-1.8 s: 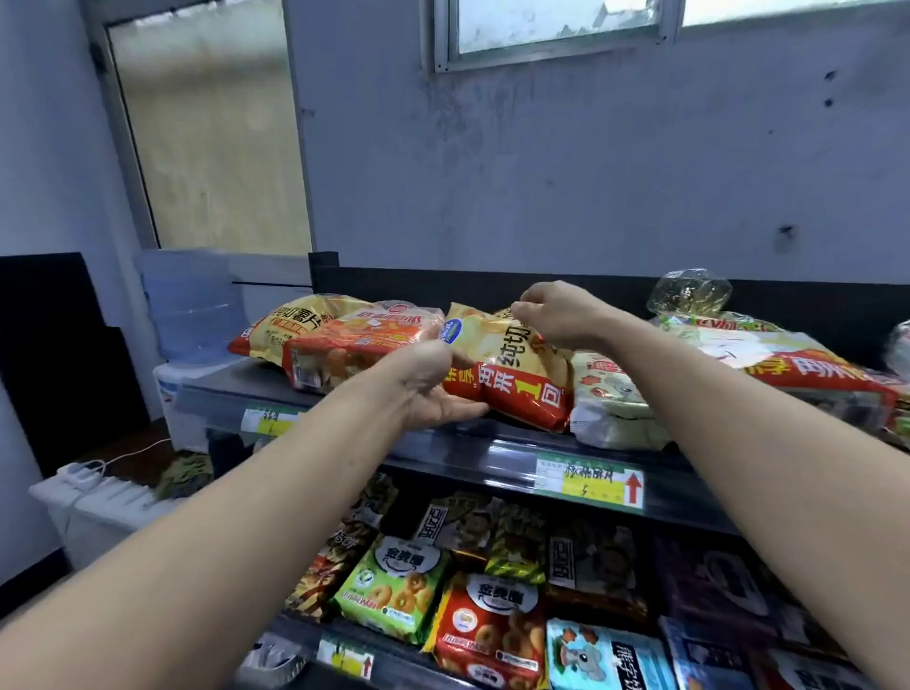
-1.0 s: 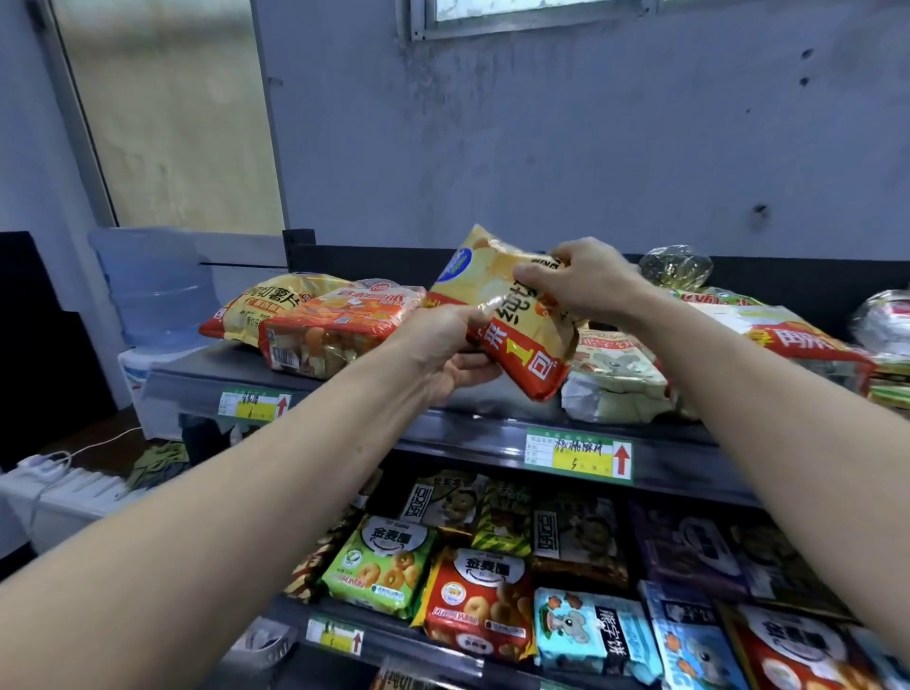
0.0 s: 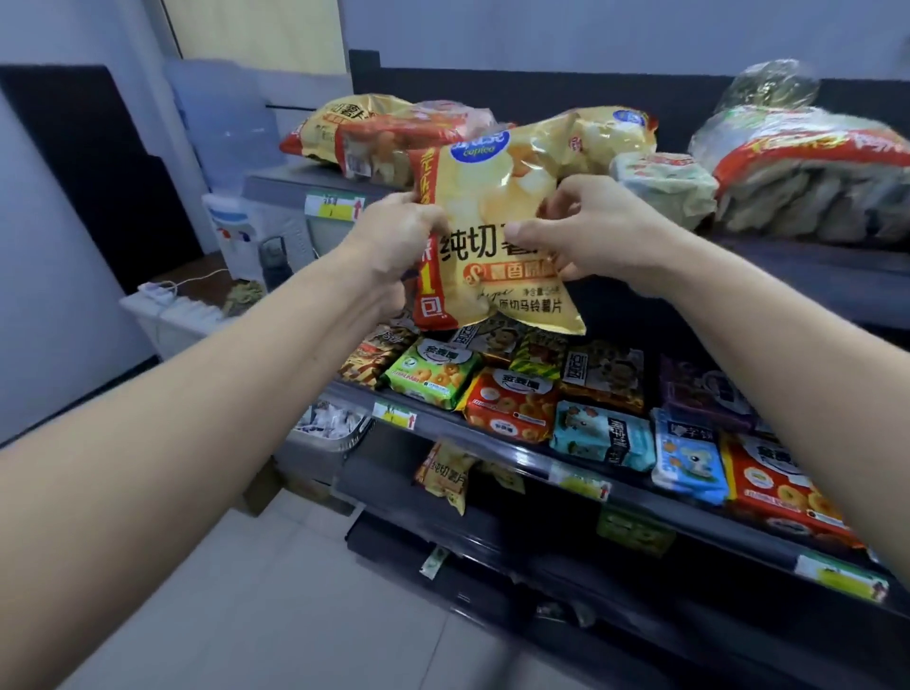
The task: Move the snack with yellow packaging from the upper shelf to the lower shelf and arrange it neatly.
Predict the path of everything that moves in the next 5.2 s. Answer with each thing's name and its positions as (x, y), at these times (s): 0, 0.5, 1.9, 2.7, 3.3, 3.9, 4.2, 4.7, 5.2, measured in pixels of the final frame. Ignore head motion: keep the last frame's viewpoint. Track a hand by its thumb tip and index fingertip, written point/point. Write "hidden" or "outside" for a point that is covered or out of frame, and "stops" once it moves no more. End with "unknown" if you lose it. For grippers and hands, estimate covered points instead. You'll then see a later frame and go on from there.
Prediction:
yellow potato chip bag: (491, 235) (368, 312) (421, 294) (428, 288) (449, 291) (430, 288) (452, 291) stops
left hand: (448, 229)/(456, 204) (338, 319)/(350, 305) (395, 309)/(401, 293) (399, 308)/(407, 289) (424, 312)/(430, 298) (401, 303)/(408, 289) (422, 311)/(430, 297) (439, 330)/(446, 318) (433, 326)/(443, 315)
right hand: (505, 224)/(536, 225) (374, 324)/(395, 313) (422, 322)/(449, 309) (431, 324)/(444, 299) (458, 323)/(463, 310) (435, 324)/(439, 309) (452, 328)/(462, 312) (465, 337)/(464, 316) (458, 333)/(457, 320)

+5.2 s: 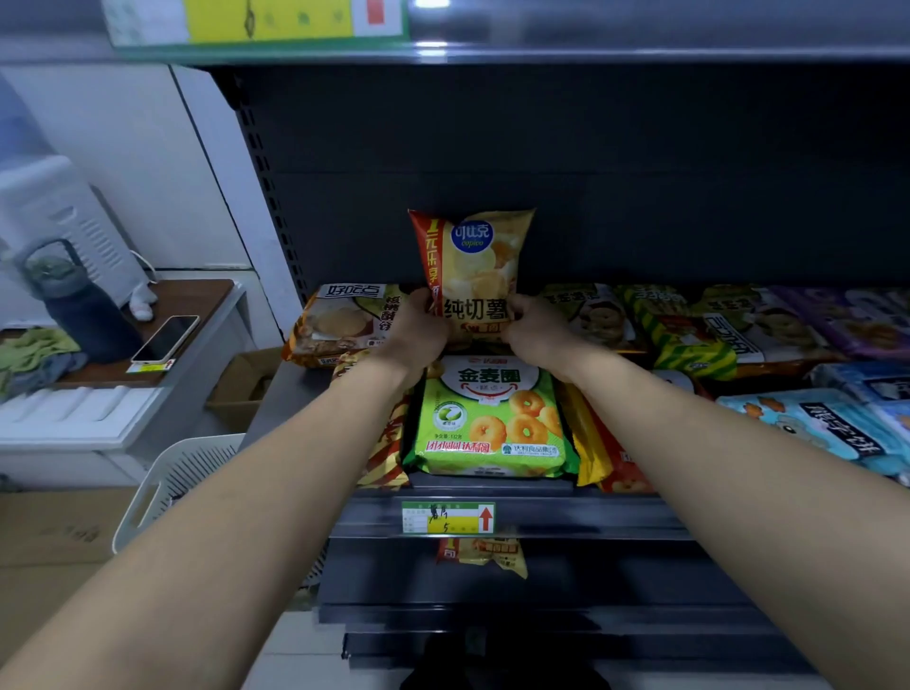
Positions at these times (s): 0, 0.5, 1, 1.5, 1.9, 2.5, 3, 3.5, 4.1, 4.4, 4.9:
yellow potato chip bag: (472, 275) (506, 274) stops
left hand: (451, 331)/(457, 308) (438, 319)/(442, 290) (639, 485)/(638, 376) unknown
right hand: (505, 333)/(485, 310) (498, 310)/(496, 282) (777, 474)/(693, 330) unknown

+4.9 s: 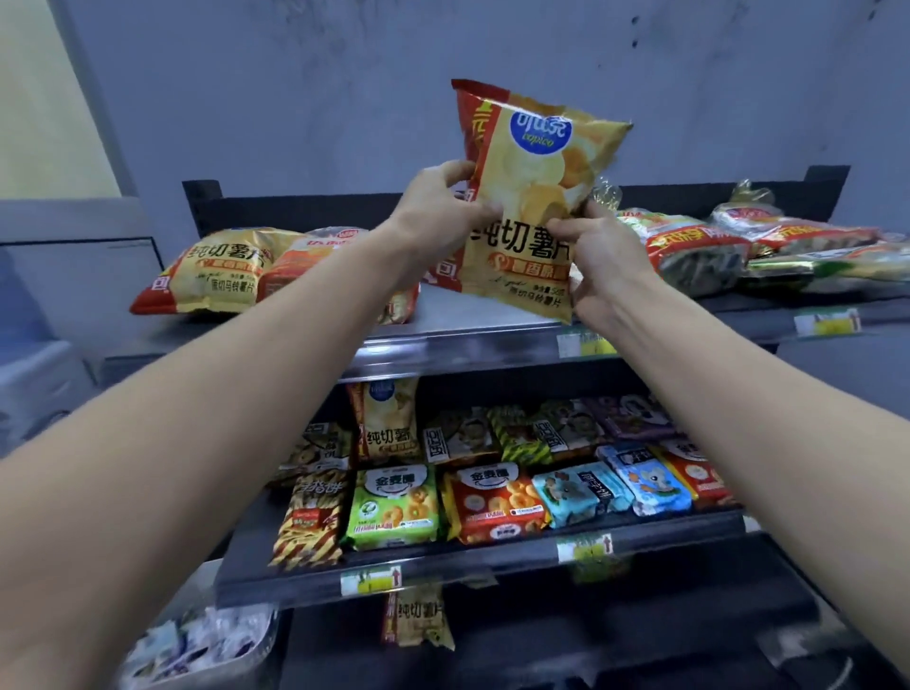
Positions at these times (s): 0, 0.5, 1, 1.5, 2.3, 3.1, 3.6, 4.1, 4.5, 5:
yellow potato chip bag: (523, 202) (519, 391) (429, 492) (394, 423) (389, 418) (388, 412) (385, 419) (379, 418) (376, 427) (384, 434)
left hand: (501, 196)/(490, 165) (522, 429)/(492, 387) (407, 523)/(394, 480) (371, 470)/(359, 421) (363, 477)/(362, 454) (357, 479)/(358, 444) (362, 463)/(361, 463) (363, 452)/(353, 451) (356, 462)/(352, 462) (358, 481)/(359, 482)
right hand: (549, 229)/(545, 192) (587, 423)/(561, 381) (462, 512)/(445, 484) (411, 451)/(418, 413) (424, 467)/(422, 431) (425, 460)/(423, 417) (398, 462)/(409, 470) (395, 448)/(416, 445) (409, 466)/(423, 457) (419, 476)/(420, 467)

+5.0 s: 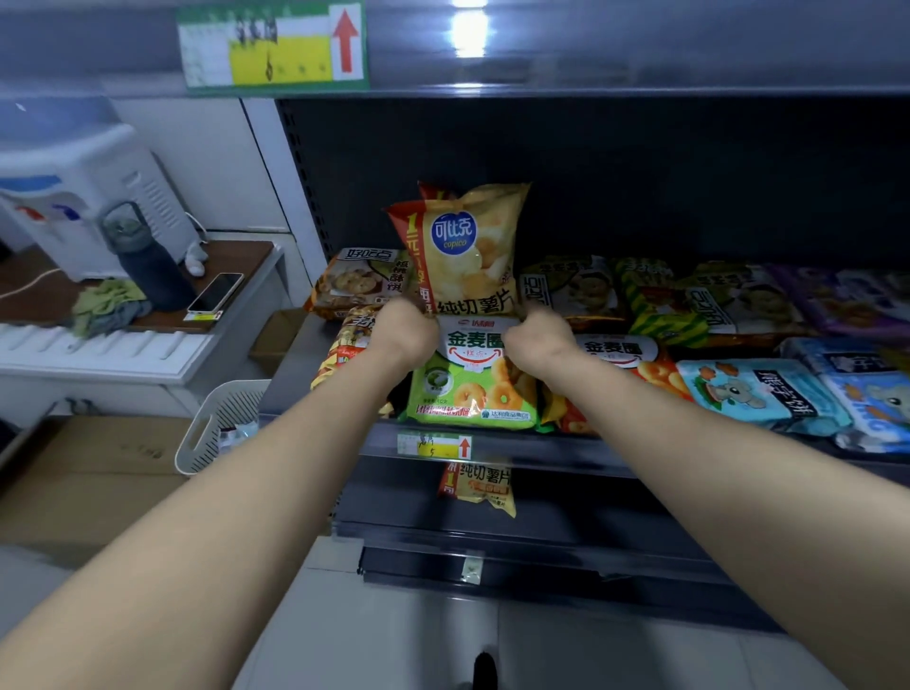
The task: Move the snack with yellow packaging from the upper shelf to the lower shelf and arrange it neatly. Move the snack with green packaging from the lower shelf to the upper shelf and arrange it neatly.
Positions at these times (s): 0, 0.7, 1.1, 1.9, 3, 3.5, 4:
yellow potato chip bag: outside outside outside outside outside (342, 25) outside
left hand: (429, 320)/(431, 323) (548, 357)/(540, 316) unknown
right hand: (514, 329)/(516, 318) (625, 382)/(617, 310) unknown

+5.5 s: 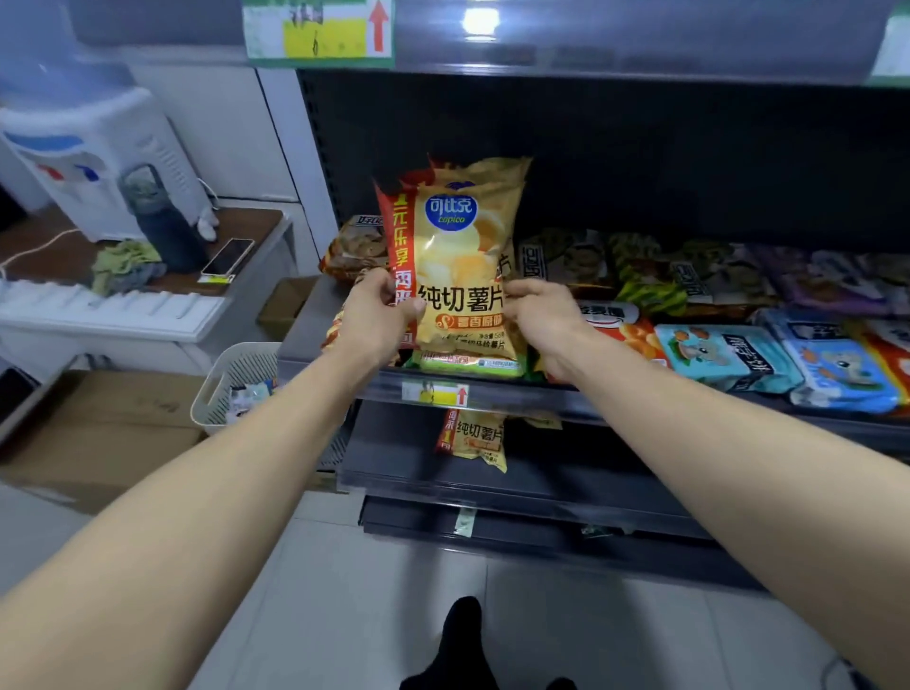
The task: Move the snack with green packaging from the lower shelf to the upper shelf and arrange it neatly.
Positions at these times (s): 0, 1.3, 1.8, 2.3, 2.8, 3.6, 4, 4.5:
yellow potato chip bag: (452, 270) (460, 240) (565, 231) (515, 218) (483, 256) (467, 285) stops
green biscuit pack: (469, 363) (467, 344) (573, 340) (588, 329) (616, 303) stops
left hand: (418, 296)/(410, 292) (463, 285)/(448, 273) (556, 287)/(542, 267) (503, 279)/(496, 256) (452, 310)/(448, 286) (449, 315)/(423, 283) (441, 295)/(411, 267) (554, 298)/(522, 273)
right hand: (508, 313)/(502, 290) (476, 254)/(474, 272) (597, 249)/(585, 269) (555, 234)/(574, 233) (501, 294)/(505, 290) (482, 316)/(502, 312) (506, 308)/(535, 291) (608, 322)/(625, 300)

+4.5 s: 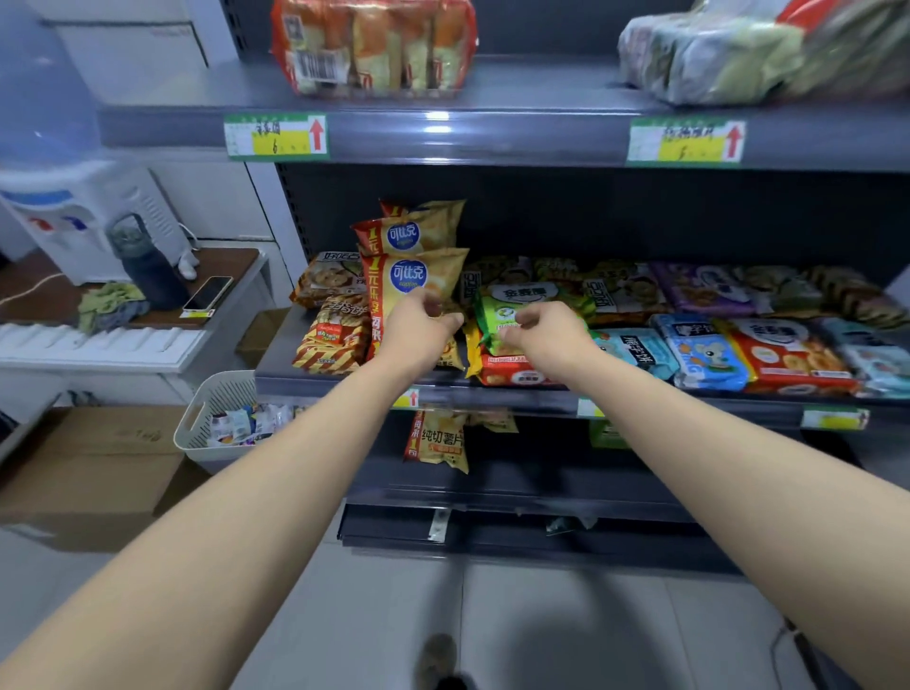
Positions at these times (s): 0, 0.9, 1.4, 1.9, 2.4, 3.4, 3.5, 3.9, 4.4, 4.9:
green biscuit pack: (523, 310) (529, 315) (548, 323) (510, 235) outside outside outside outside outside outside
red-orange bread pack: (374, 43) (374, 43) (374, 43) (374, 43) (398, 34) (442, 17) (494, 25) (538, 14) stops
left hand: (459, 309)/(439, 293) (505, 316)/(487, 314) (510, 349)/(486, 321) (430, 296)/(410, 239) (281, 18)/outside outside outside outside (280, 20)/outside outside
right hand: (498, 325)/(517, 309) (555, 303)/(584, 307) (569, 327)/(592, 330) (545, 264)/(579, 244) (453, 9)/outside outside outside outside (338, 3)/outside outside

